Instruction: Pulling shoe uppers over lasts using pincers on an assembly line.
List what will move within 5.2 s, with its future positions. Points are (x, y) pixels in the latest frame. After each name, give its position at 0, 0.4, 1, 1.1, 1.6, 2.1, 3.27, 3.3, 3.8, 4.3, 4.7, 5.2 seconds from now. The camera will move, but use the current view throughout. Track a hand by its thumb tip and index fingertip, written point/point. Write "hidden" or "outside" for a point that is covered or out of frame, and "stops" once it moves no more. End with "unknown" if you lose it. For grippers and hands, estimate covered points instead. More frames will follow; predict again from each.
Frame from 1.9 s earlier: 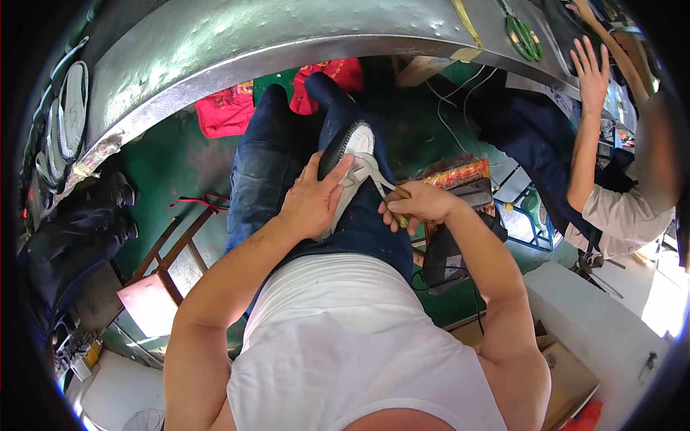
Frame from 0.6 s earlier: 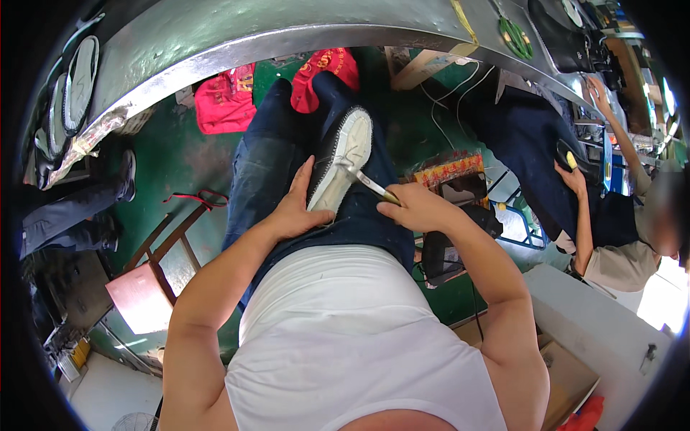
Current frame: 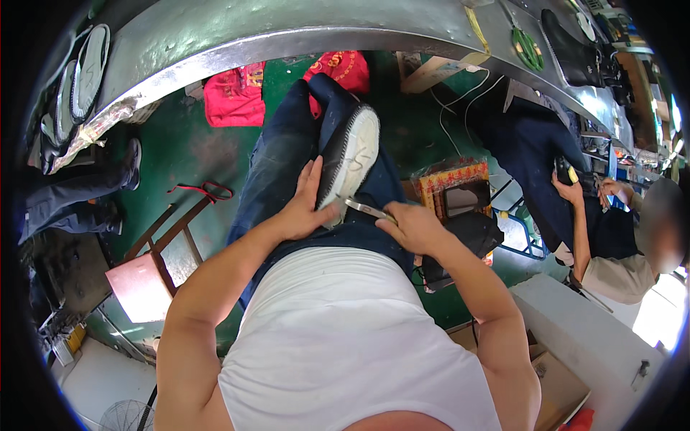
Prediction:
metal lasting pincers: (369, 210) (383, 204) (366, 186) (387, 184) (400, 181) (396, 181) (415, 29) (415, 29) (420, 34) (418, 15) (412, 3) (409, 5)
black ankle boot on a last: (348, 165) (352, 164) (350, 160) (355, 150) (328, 83) outside outside stops
black ankle boot on a last: hidden hidden hidden hidden outside outside outside outside outside outside (261, 2) (256, 0)
left hand: (335, 204)/(317, 158) (338, 186)/(320, 152) (342, 199)/(320, 153) (355, 197)/(319, 147) (262, 60)/(322, 56) outside outside outside outside outside (194, 23)/outside (222, 50)/(200, 25)
right hand: (378, 222)/(390, 218) (389, 222)/(402, 237) (375, 202)/(379, 202) (390, 195)/(383, 203) (407, 188)/(388, 198) (402, 183)/(384, 197) (421, 37)/(432, 16) (425, 40)/(434, 17) (429, 44)/(438, 22) (422, 28)/(433, 9) (417, 16)/outside (415, 19)/(430, 5)

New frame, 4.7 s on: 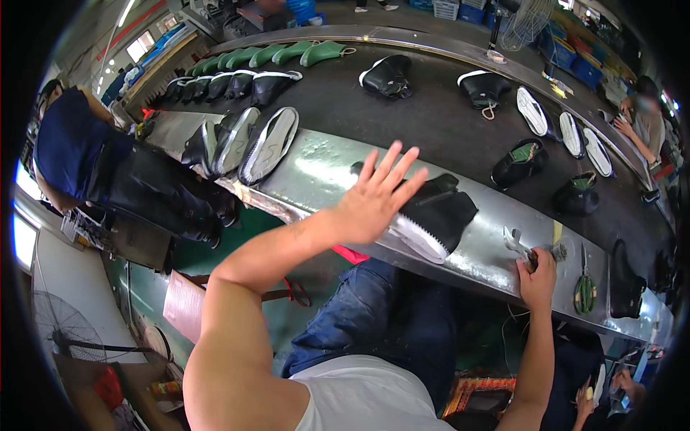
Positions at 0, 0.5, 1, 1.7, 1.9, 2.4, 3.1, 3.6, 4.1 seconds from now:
metal lasting pincers: (522, 250) (519, 255) (460, 358) (427, 372) (428, 372) (426, 359) (449, 350) (416, 380) (408, 370)
black ankle boot on a last: (429, 213) (425, 202) (406, 342) (396, 351) (398, 354) (396, 355) (400, 353) (399, 350) (406, 354)
left hand: (383, 208)/(420, 170) (392, 245)/(382, 201) (389, 363)/(384, 325) (400, 342)/(425, 315) (409, 342)/(423, 315) (408, 333)/(419, 314) (421, 332)/(427, 315) (382, 362)/(395, 330) (385, 365)/(391, 340)
right hand: (520, 263)/(534, 250) (518, 269)/(532, 258) (445, 369)/(445, 366) (417, 391)/(412, 385) (417, 391)/(411, 385) (417, 375)/(418, 378) (445, 362)/(433, 368) (417, 399)/(422, 391) (425, 393)/(427, 383)

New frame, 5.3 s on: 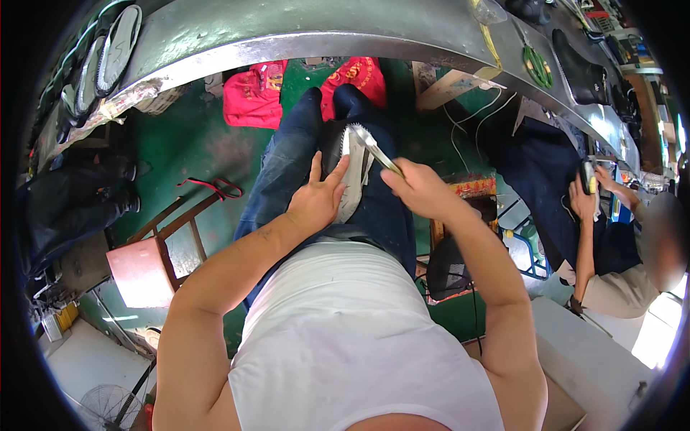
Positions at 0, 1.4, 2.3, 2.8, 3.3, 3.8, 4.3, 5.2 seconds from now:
metal lasting pincers: (378, 154) (403, 194) (384, 191) (368, 184) (389, 162) (387, 177) (383, 139) (371, 174)
black ankle boot on a last: (349, 172) (351, 173) (366, 173) (353, 167) (361, 168) (362, 167) (361, 169) (355, 169)
left hand: (341, 189)/(344, 159) (351, 185)/(351, 153) (348, 186)/(346, 180) (340, 161)/(338, 147) (355, 172)/(339, 138) (352, 169)/(359, 139) (353, 169)/(364, 143) (343, 197)/(329, 149)
right hand: (384, 175)/(392, 179) (397, 221)/(397, 214) (403, 217)/(403, 198) (373, 202)/(381, 201) (391, 185)/(400, 192) (390, 192)/(376, 201) (388, 149)/(392, 171) (377, 192)/(389, 197)

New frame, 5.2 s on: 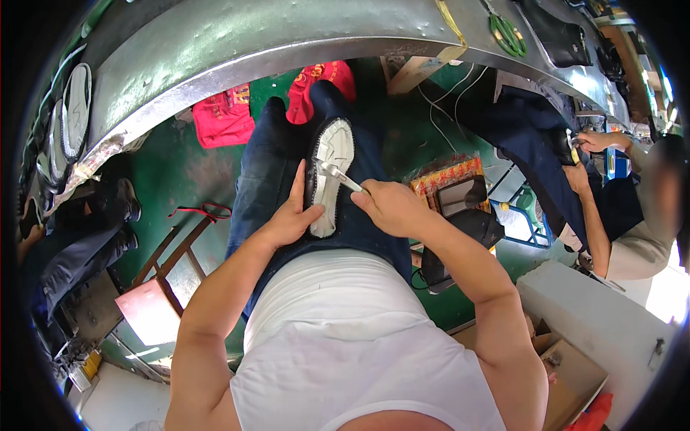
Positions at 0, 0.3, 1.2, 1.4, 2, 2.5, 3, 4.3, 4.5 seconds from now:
metal lasting pincers: (346, 180) (347, 193) (378, 172) (379, 173) (379, 170) (374, 169) (366, 169) stops
black ankle boot on a last: (330, 177) (332, 173) (268, 63) (251, 45) (271, 90) outside outside outside outside
black ankle boot on a last: hidden hidden outside outside outside outside outside outside (200, 22)
left hand: (323, 208)/(301, 161) (324, 203)/(305, 157) (223, 64)/(297, 51) (213, 49)/(284, 32) (228, 92)/(293, 78) (177, 35)/outside outside (255, 2)/outside (206, 30)/outside
right hand: (354, 199)/(369, 199) (353, 206)/(365, 204) (384, 173)/(371, 188) (384, 173)/(370, 188) (385, 172)/(372, 188) (383, 166)/(369, 184) (375, 169)/(360, 190) (377, 166)/(358, 189) (376, 162)/(359, 186)

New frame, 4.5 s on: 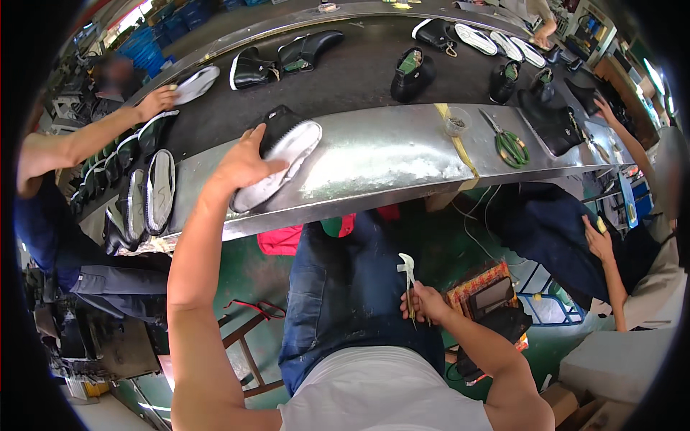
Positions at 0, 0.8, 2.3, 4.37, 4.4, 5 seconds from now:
metal lasting pincers: (410, 282) (415, 280) (382, 290) (379, 285) (379, 284) (381, 275)
black ankle boot on a last: (278, 159) (366, 291) (359, 302) (373, 290) stops
left hand: (285, 170)/(260, 119) (364, 295)/(345, 280) (357, 268)/(358, 253) (350, 288)/(346, 277) (352, 289)/(347, 277) (372, 305)/(369, 276)
right hand: (417, 279)/(403, 299) (412, 290)/(408, 298) (390, 307)/(400, 304) (396, 302)/(401, 290) (395, 299)/(400, 288) (387, 287)/(399, 285)

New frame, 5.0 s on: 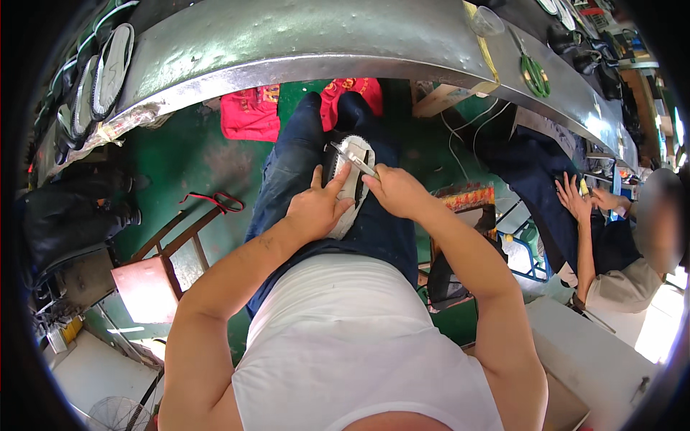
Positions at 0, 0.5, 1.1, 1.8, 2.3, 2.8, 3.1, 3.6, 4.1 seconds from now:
metal lasting pincers: (360, 164) (392, 193) (404, 196) (386, 198) (384, 195) (392, 203) (386, 185) (383, 191) (383, 151)
black ankle boot on a last: (347, 185) (345, 182) (349, 184) (368, 185) (358, 184) (362, 184) (357, 180) stops
left hand: (343, 199)/(343, 164) (337, 220)/(317, 170) (356, 175)/(347, 146) (348, 199)/(344, 194) (347, 192)/(339, 161) (360, 198)/(349, 151) (358, 189)/(344, 145) (352, 181)/(363, 151) (355, 180)/(339, 141)
right hand: (366, 179)/(378, 179) (389, 207)/(387, 212) (398, 214)/(395, 210) (400, 221)/(414, 223) (403, 200)/(398, 189) (406, 228)/(398, 214) (395, 209)/(398, 211) (386, 204)/(376, 212) (386, 165)/(391, 178)

